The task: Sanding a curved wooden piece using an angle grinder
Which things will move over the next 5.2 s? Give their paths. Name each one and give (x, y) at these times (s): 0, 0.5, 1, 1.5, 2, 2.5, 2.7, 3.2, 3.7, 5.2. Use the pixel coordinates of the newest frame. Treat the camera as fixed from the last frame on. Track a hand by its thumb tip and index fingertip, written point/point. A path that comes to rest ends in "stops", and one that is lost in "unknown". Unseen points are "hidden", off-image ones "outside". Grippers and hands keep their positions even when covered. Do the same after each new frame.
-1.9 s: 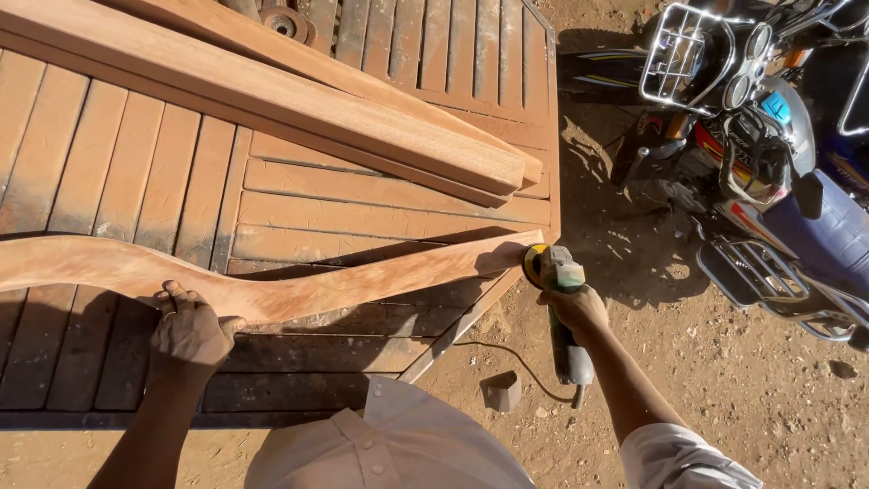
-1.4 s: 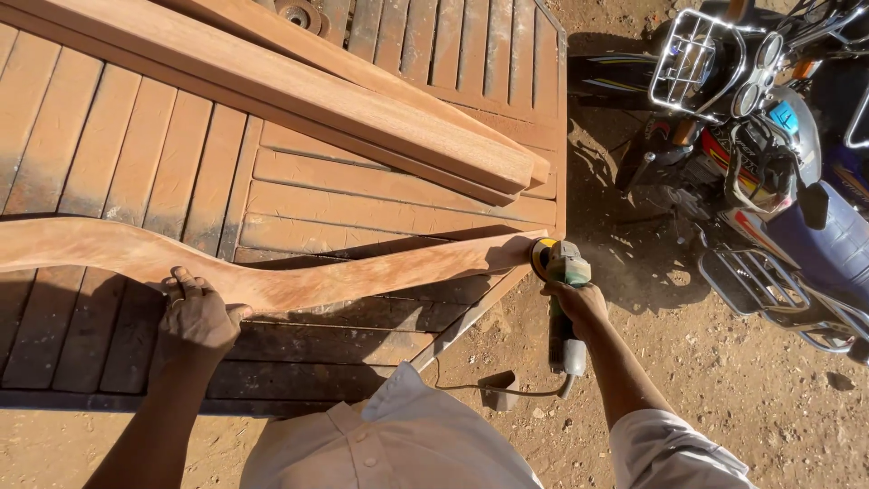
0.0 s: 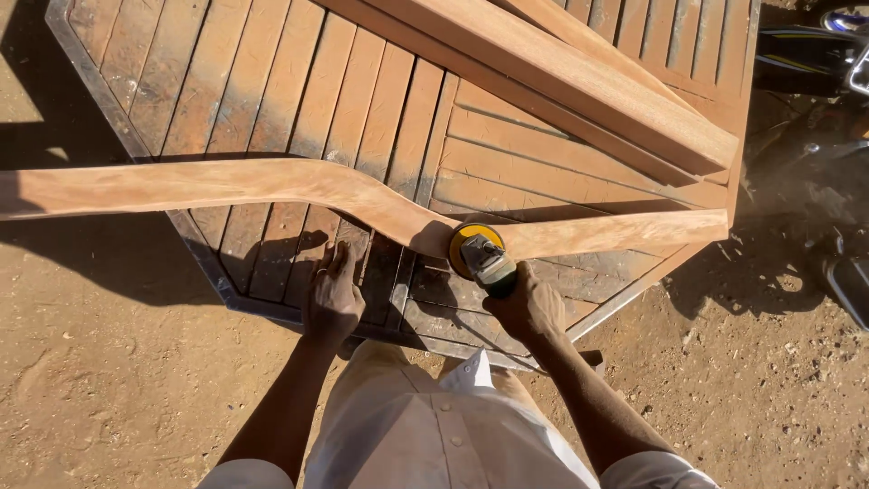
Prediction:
green angle grinder with yellow sanding disc: (497, 276) (480, 279) (365, 240) (584, 309) (588, 309) (397, 297) (352, 308) (409, 317) (322, 233) outside
left hand: (351, 284)/(359, 242) (214, 276)/(194, 234) (232, 236)/(229, 189) (234, 240)/(231, 189) (428, 319)/(443, 272) (223, 341)/(227, 331) (206, 355)/(208, 342) (93, 378)/(96, 366) (30, 335)/(25, 321) outside
right hand: (483, 300)/(516, 281) (460, 302)/(498, 283) (371, 232)/(395, 241) (564, 326)/(594, 313) (560, 297)/(585, 304) (403, 330)/(416, 297) (349, 339)/(370, 304) (379, 309)/(410, 314) (284, 248)/(340, 236) outside

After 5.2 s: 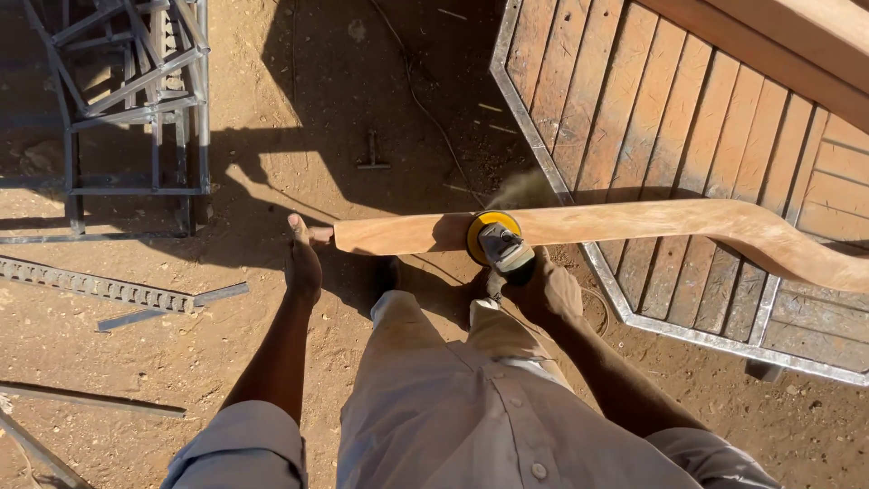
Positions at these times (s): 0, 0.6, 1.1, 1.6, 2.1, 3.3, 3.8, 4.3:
green angle grinder with yellow sanding disc: (516, 264) (477, 256) (340, 242) (560, 238) (420, 188) (583, 374) (598, 392) (659, 383)
left hand: (290, 219)/(329, 233) (255, 197)/(303, 217) (252, 240)/(282, 252) (249, 260)/(280, 271) (292, 282)/(299, 281) (381, 238)/(346, 213) (431, 263)/(430, 194) (531, 316)/(541, 293)
right hand: (500, 291)/(532, 266) (448, 278)/(490, 267) (328, 269)/(370, 248) (522, 247)/(563, 246) (411, 204)/(431, 201) (554, 353)/(585, 368) (575, 375)/(591, 382) (639, 362)/(652, 369)

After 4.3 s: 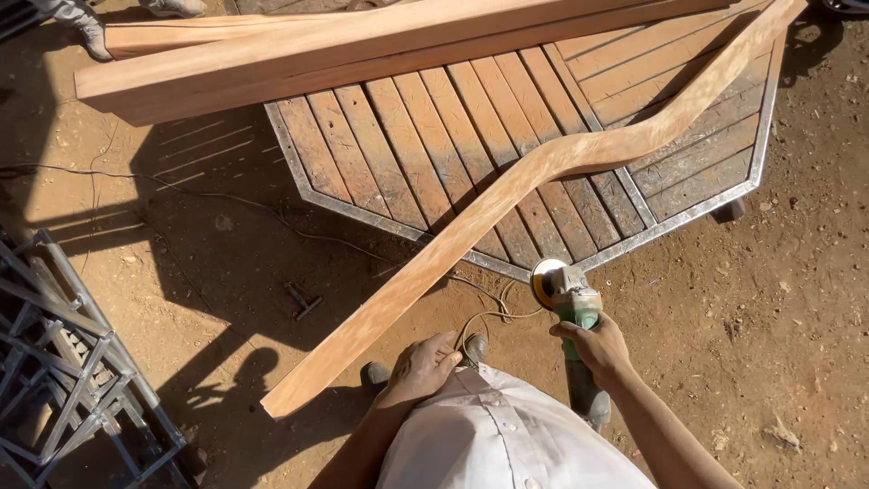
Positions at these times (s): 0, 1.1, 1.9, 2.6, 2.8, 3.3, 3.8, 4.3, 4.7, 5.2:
green angle grinder with yellow sanding disc: (580, 330) (548, 164) (529, 143) (567, 142) (561, 147) (530, 155) (552, 136) (537, 144) (529, 146) (531, 106)
left hand: (457, 355)/(454, 330) (496, 246)/(499, 235) (510, 223)/(514, 225) (530, 226)/(540, 238) (518, 237)/(521, 244) (536, 223)/(524, 221) (561, 200)/(537, 202) (548, 202)/(516, 202) (516, 214)/(517, 213) (542, 168)/(506, 170)
right hand: (553, 328)/(571, 322) (531, 133)/(537, 143) (508, 129)/(511, 131) (574, 122)/(565, 129) (575, 127)/(562, 128) (580, 142)/(567, 160) (551, 199)/(553, 156) (544, 209)/(549, 156) (539, 203)/(551, 149) (549, 204)/(550, 154)

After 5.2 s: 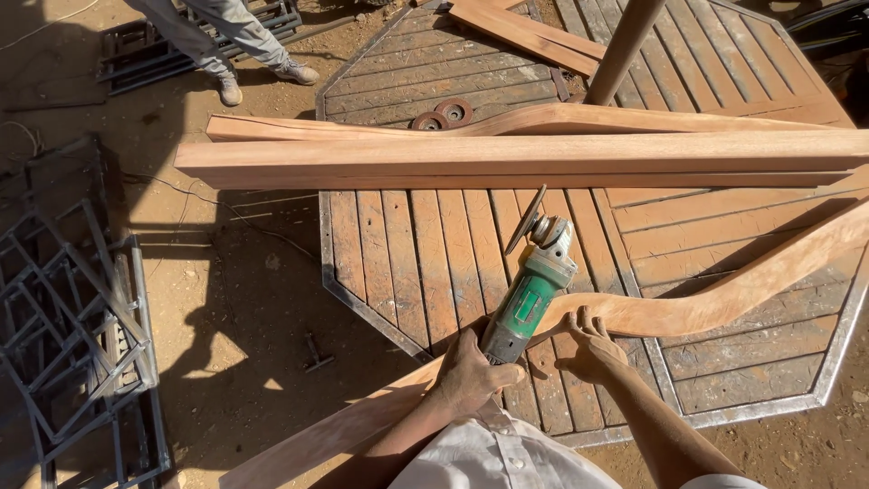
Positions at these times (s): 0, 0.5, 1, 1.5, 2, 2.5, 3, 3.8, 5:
green angle grinder with yellow sanding disc: (528, 299) (532, 306) (532, 310) (524, 299) (524, 302) (540, 305) (552, 324) (549, 319) (531, 328)
long S-curved wooden piece: (577, 310) (578, 312) (581, 310) (579, 306) (570, 310) (571, 309) (573, 311) (569, 321) (589, 335)
left hand: (519, 374)/(493, 350) (522, 383)/(503, 367) (523, 385)/(492, 362) (510, 384)/(498, 371) (529, 382)/(508, 373) (537, 392)/(523, 376) (558, 409)/(538, 386) (574, 402)/(554, 382) (566, 412)/(556, 395)
right hand: (556, 366)/(569, 311) (557, 361)/(568, 310) (555, 362)/(566, 311) (551, 362)/(569, 314) (546, 365)/(569, 314) (550, 371)/(569, 312) (555, 375)/(570, 315) (547, 346)/(544, 330) (570, 280)/(503, 309)

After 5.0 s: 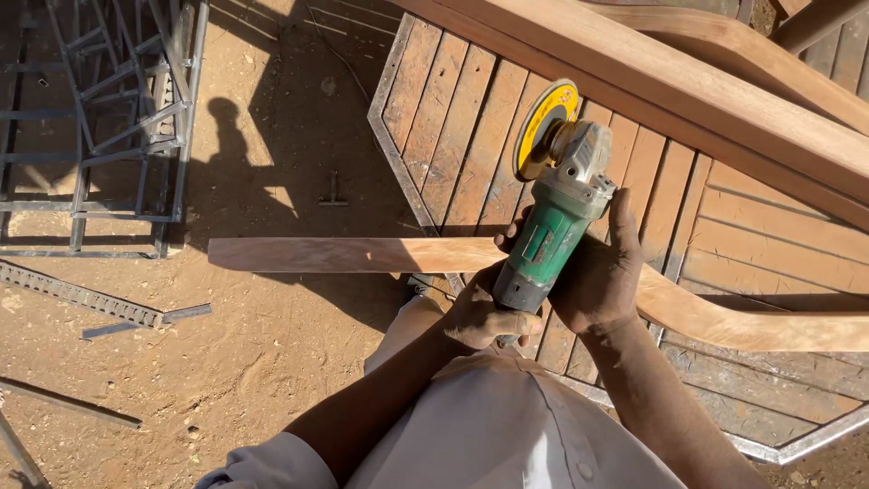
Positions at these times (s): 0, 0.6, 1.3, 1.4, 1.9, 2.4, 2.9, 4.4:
green angle grinder with yellow sanding disc: (551, 228) (547, 239) (565, 285) (557, 293) (566, 311) (555, 326) (552, 339) (538, 318)
left hand: (538, 324)/(537, 307) (538, 326)/(535, 299) (525, 273)/(530, 204) (532, 291)/(540, 155) (538, 132)/(605, 141) (548, 166)/(576, 157) (582, 200)/(603, 229) (527, 217)/(511, 235)
right hand: (627, 192)/(533, 196) (621, 194)/(537, 194) (629, 221)/(560, 228) (617, 234)/(557, 237) (611, 267)/(561, 253) (593, 269)/(545, 263) (616, 295)/(554, 267) (584, 253)/(527, 268)

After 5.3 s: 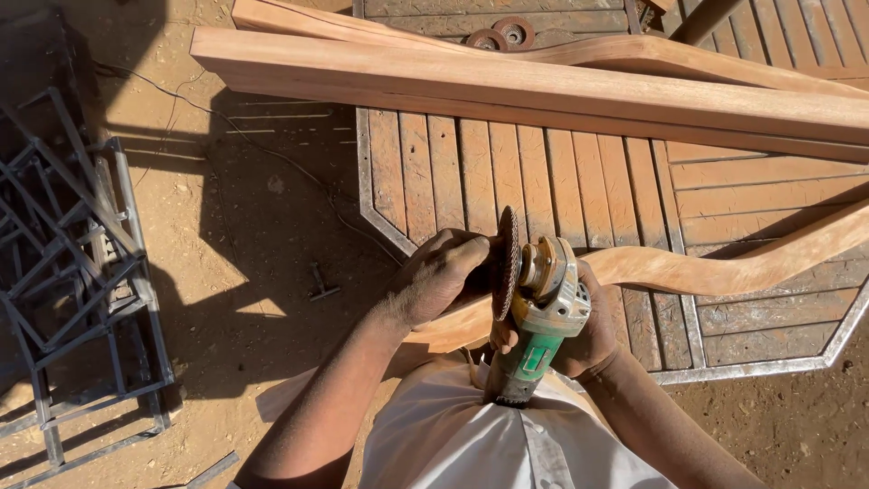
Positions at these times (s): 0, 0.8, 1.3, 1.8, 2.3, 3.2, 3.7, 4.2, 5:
green angle grinder with yellow sanding disc: (538, 326) (498, 308) (474, 308) (465, 295) (468, 297) (510, 297) (505, 295) stops
left hand: (493, 247)/(480, 271) (448, 217)/(444, 235) (428, 237)/(417, 262) (411, 237)/(422, 245) (420, 209)/(422, 243) (471, 216)/(472, 233) (472, 222)/(459, 248) (453, 193)/(462, 212) (468, 212)/(462, 241)
right hand: (545, 248)/(514, 288) (528, 234)/(473, 274) (507, 211)/(446, 257) (480, 206)/(431, 254) (498, 215)/(439, 273) (548, 229)/(491, 262) (535, 226)/(484, 256) (535, 226)/(483, 252) (548, 226)/(482, 273)

